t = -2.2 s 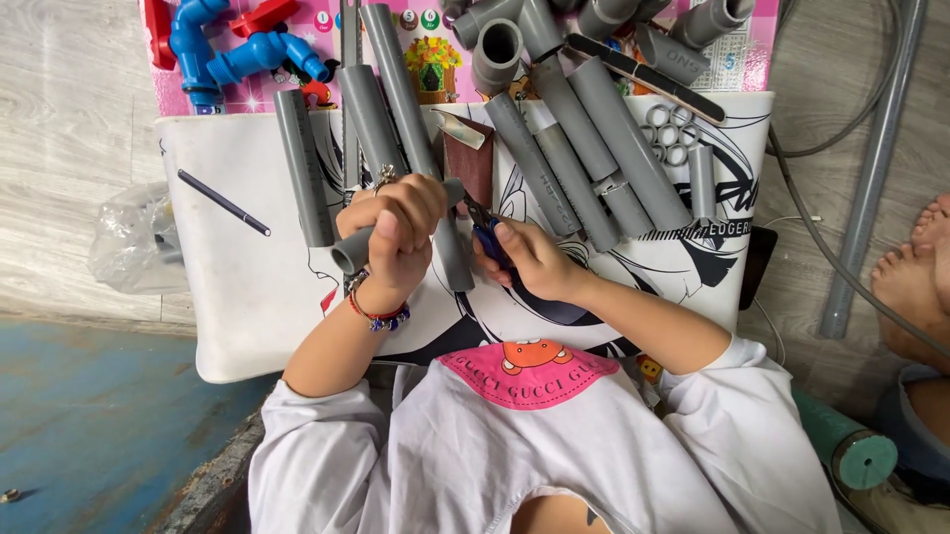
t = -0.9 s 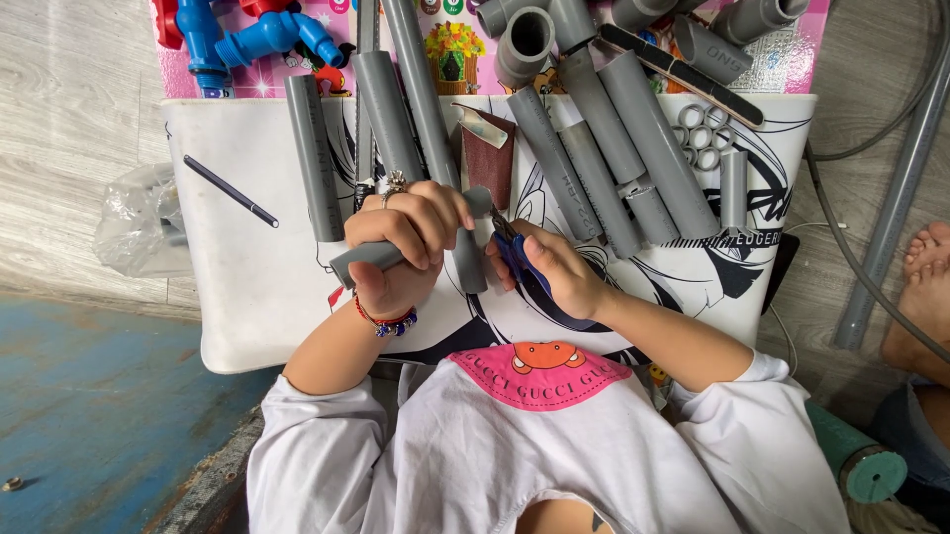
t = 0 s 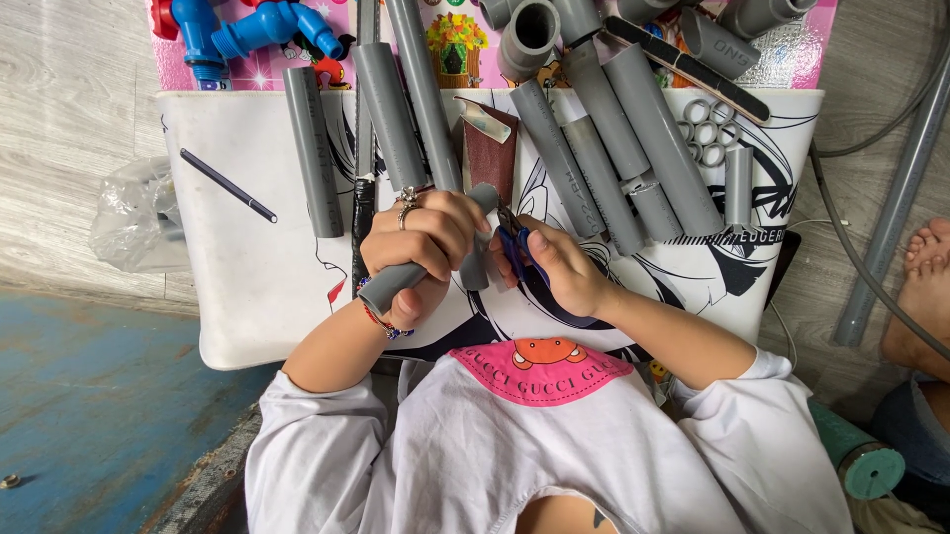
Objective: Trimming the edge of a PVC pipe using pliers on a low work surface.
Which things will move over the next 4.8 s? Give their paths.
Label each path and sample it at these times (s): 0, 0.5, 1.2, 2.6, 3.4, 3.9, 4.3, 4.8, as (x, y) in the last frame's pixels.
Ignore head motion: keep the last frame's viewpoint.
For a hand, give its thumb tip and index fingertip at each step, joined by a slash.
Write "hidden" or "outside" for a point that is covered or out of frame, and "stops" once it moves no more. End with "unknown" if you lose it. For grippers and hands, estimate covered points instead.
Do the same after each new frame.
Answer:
left hand: (408, 306)/(442, 286) (378, 295)/(437, 281) (372, 299)/(433, 283) (351, 298)/(434, 278) (343, 297)/(436, 274) (353, 295)/(441, 272) (359, 294)/(439, 269) (350, 297)/(436, 271)

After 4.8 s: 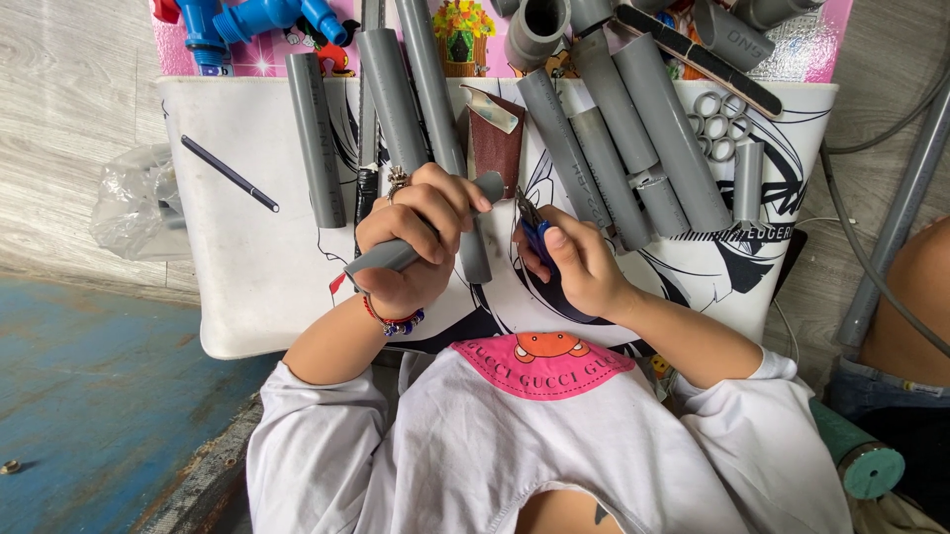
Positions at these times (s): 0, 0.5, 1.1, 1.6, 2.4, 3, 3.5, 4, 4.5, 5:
left hand: (352, 288)/(439, 263) (346, 296)/(437, 272) (366, 307)/(438, 275) (384, 316)/(441, 278) (366, 316)/(436, 284) (373, 345)/(444, 286) (360, 335)/(439, 284) (373, 340)/(437, 284) (352, 345)/(428, 288) (357, 343)/(438, 288)

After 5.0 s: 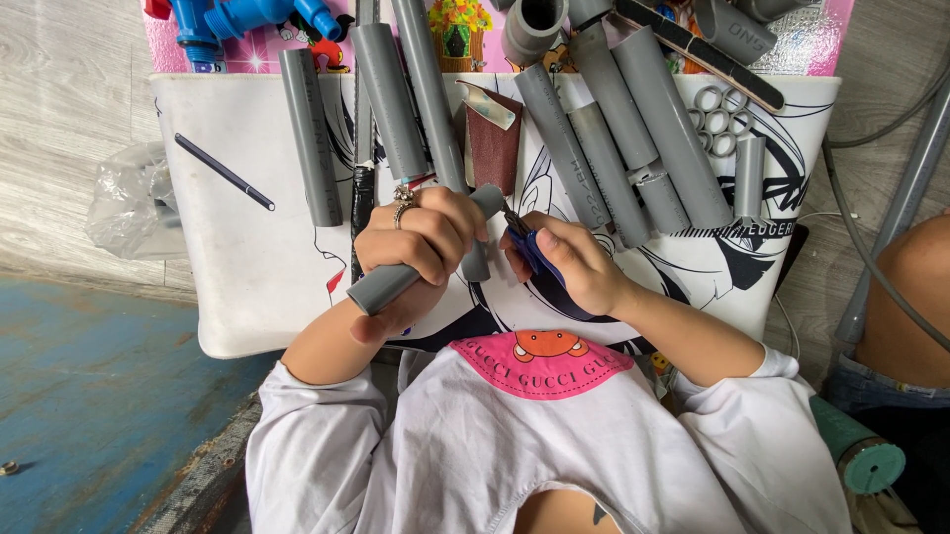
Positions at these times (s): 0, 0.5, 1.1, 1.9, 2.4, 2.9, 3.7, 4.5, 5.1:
short grey PVC pipe with collar: (426, 249) (433, 254) (429, 254) (432, 253) (435, 256) (435, 259) (423, 225) (428, 228) (434, 237)
left hand: (353, 345)/(436, 288) (372, 356)/(442, 292) (378, 354)/(439, 295) (377, 348)/(438, 295) (394, 353)/(441, 298) (394, 355)/(440, 300) (319, 280)/(420, 255) (329, 277)/(428, 261) (360, 318)/(439, 275)
right hand: (542, 230)/(507, 258) (542, 227)/(520, 271) (544, 229)/(515, 259) (538, 237)/(515, 266) (542, 233)/(521, 272) (545, 230)/(531, 267) (546, 238)/(517, 248) stops

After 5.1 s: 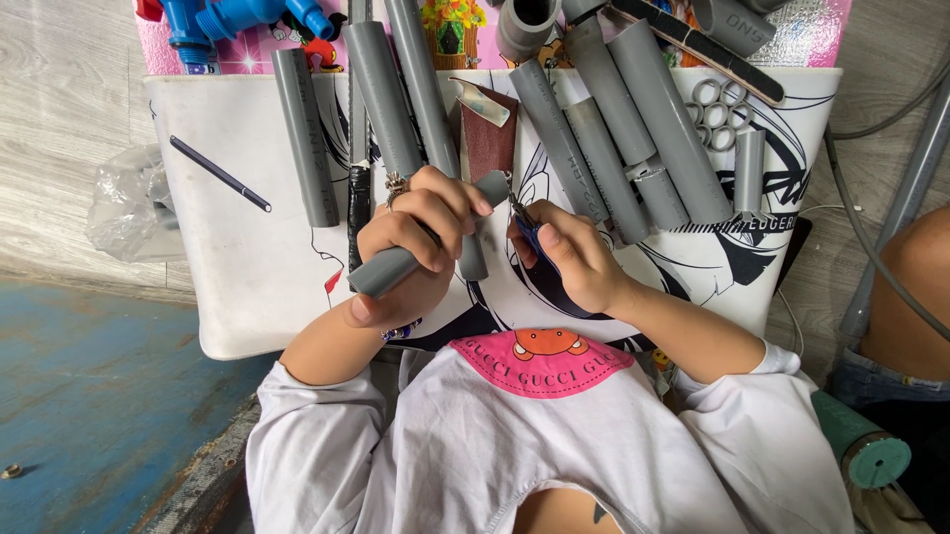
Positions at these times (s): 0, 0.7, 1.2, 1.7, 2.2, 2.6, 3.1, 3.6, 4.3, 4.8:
short grey PVC pipe with collar: (430, 234) (432, 235) (427, 227) (417, 210) (418, 217) (426, 227) stops
left hand: (356, 316)/(436, 272) (355, 310)/(441, 271) (341, 286)/(432, 260) (310, 236)/(408, 238) (318, 262)/(416, 249) (340, 290)/(430, 261) (345, 301)/(436, 266) (355, 295)/(439, 261) (336, 286)/(430, 260) (341, 288)/(432, 260)

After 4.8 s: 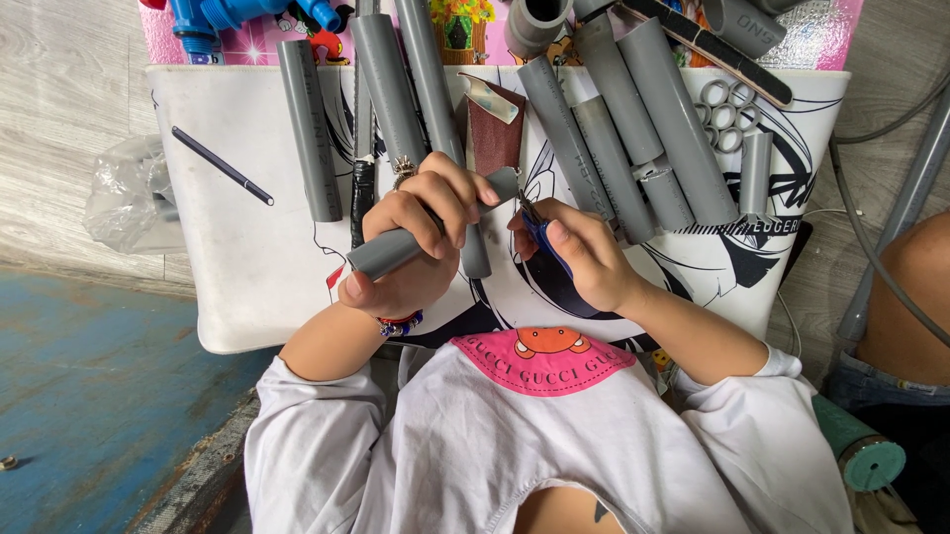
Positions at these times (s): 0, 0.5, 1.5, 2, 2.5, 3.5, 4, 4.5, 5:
short grey PVC pipe with collar: (433, 224) (436, 225) (474, 245) (432, 228) (434, 225) (431, 222) (433, 240) (435, 255) (444, 263)
left hand: (345, 285)/(436, 257) (353, 285)/(440, 259) (436, 334)/(487, 283) (343, 289)/(434, 260) (353, 288)/(439, 261) (333, 271)/(429, 255) (328, 301)/(433, 280) (340, 340)/(439, 298) (388, 353)/(447, 309)
right hand: (555, 223)/(516, 237) (552, 222)/(518, 236) (571, 209)/(539, 255) (554, 223)/(519, 249) (553, 222)/(520, 251) (556, 224)/(515, 240) (553, 227)/(520, 265) (550, 230)/(521, 276) (545, 227)/(532, 277)

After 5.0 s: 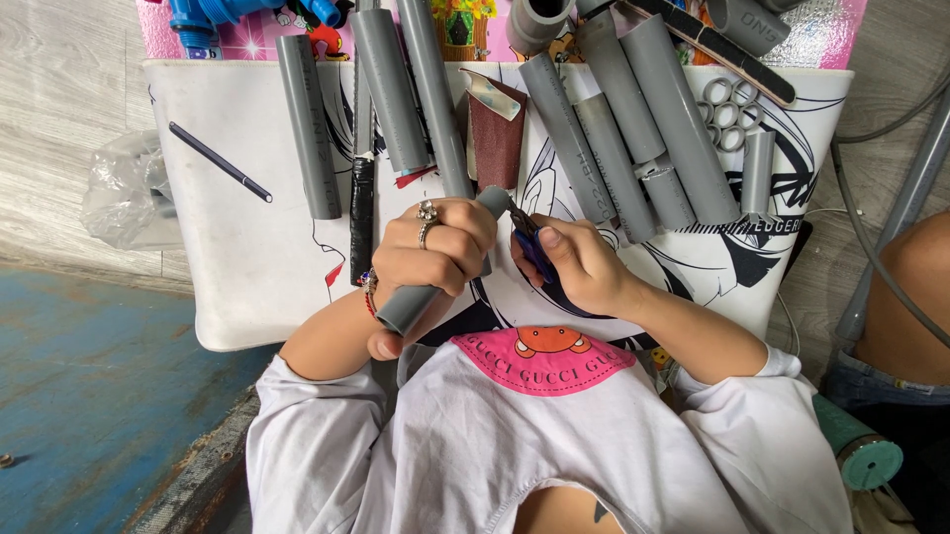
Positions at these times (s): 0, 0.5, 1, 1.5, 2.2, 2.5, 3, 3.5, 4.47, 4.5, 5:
short grey PVC pipe with collar: (445, 261) (452, 247) (450, 239) (453, 236) (453, 220) (452, 207) (447, 223) (450, 228) (431, 188) (431, 190) (441, 205)
blue-handled cutting pliers: (533, 246) (544, 240) (555, 240) (558, 240) (552, 231) (554, 226) (552, 236) stops
left hand: (389, 352)/(448, 307) (399, 307)/(453, 240) (504, 218)/(490, 192) (509, 217)/(494, 194) (505, 191)/(491, 181) (508, 183)/(495, 170) (509, 195)/(495, 181) (515, 195)/(496, 183) (493, 169)/(490, 162) (495, 170)/(491, 163) (507, 182)/(497, 169)
right hand: (547, 225)/(533, 275) (559, 227)/(527, 250) (578, 234)/(527, 239) (576, 235)/(533, 245) (569, 218)/(534, 246) (573, 213)/(535, 235) (572, 229)/(526, 233) (568, 225)/(527, 237) (576, 219)/(528, 235) (575, 220)/(528, 234) (567, 229)/(525, 237)

